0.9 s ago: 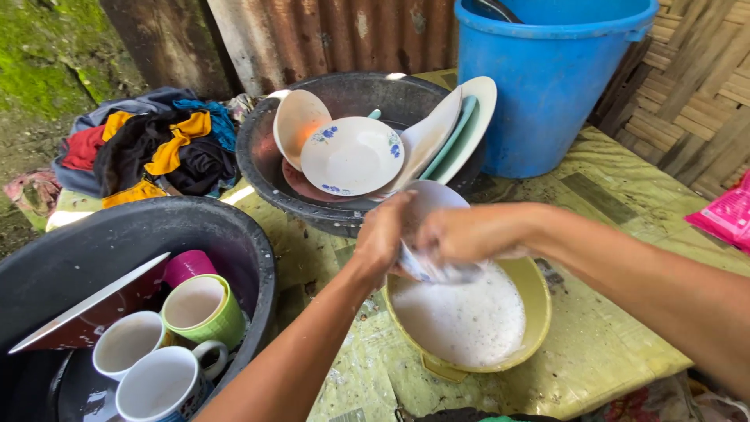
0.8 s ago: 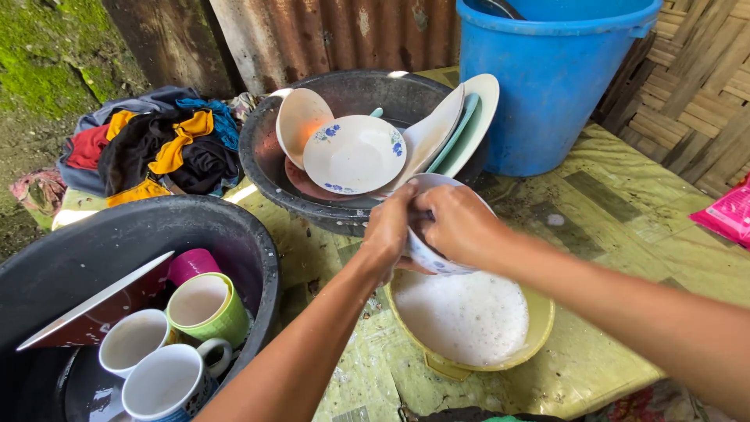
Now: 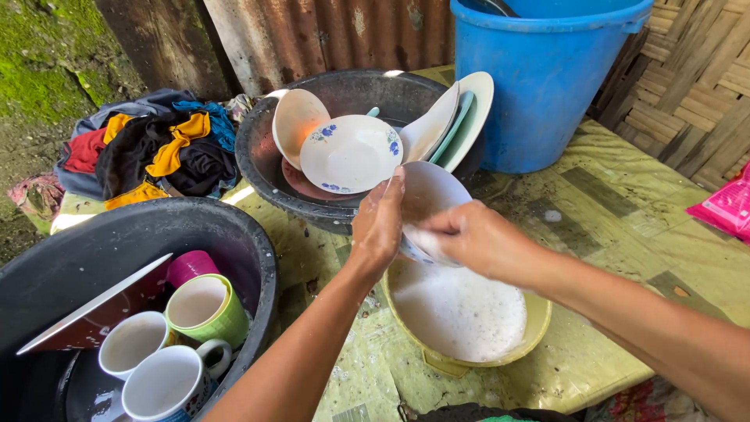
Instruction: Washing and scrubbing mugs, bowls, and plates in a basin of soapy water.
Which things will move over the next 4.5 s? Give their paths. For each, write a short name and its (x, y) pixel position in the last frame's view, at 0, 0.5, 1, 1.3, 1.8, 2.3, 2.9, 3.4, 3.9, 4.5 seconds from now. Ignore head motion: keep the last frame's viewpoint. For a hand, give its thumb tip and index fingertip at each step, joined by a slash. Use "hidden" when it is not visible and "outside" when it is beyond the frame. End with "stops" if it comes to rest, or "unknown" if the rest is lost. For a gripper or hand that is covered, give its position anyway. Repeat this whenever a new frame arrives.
small white patterned bowl: (429, 213) (446, 229) (441, 217) (444, 214) (473, 204) (428, 244) (69, 271) (97, 302) (118, 279) hidden
soapy grey scrubbing cloth: (427, 241) (451, 231) (437, 241) (439, 222) (485, 280) (455, 303) (435, 289) hidden hidden (463, 295)
left hand: (397, 169)/(397, 179) (414, 179)/(426, 196) (413, 174)/(411, 184) (416, 168)/(420, 191) (495, 230)/(439, 159) (462, 266)/(397, 209) (51, 269)/(69, 268) (87, 303)/(91, 301) (111, 290)/(109, 287) (342, 197)/(346, 183)
right hand: (425, 245)/(415, 242) (463, 235)/(455, 226) (446, 252)/(443, 245) (439, 230)/(439, 211) (489, 253)/(469, 252) (441, 253)/(424, 254) (430, 326)/(420, 283) (444, 330)/(431, 294) (454, 324)/(442, 291) (465, 310)/(451, 285)

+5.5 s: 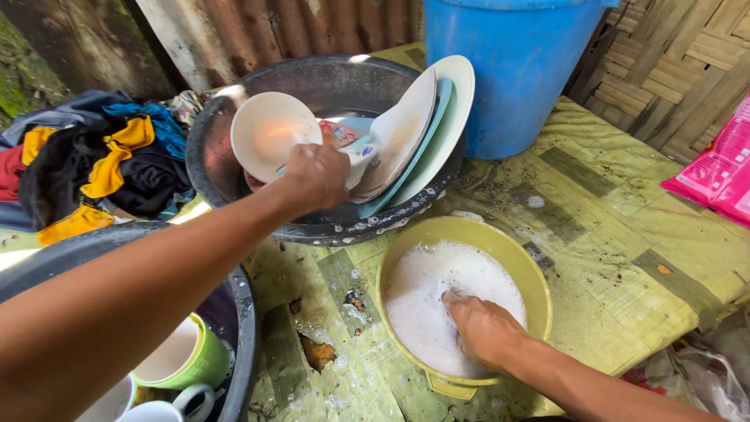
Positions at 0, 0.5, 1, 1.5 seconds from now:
soapy grey scrubbing cloth: (452, 298) (480, 308) (514, 114) (451, 149)
shallow white bowl with blue flowers: (349, 162) (350, 148) (386, 152) (489, 232)
left hand: (337, 181)/(335, 165) (346, 133)/(325, 119) (302, 94)/(325, 116) (455, 160)/(445, 192)
right hand: (465, 329)/(449, 298) (475, 321)/(472, 308) (512, 59)/(470, 59) (414, 106)/(416, 110)

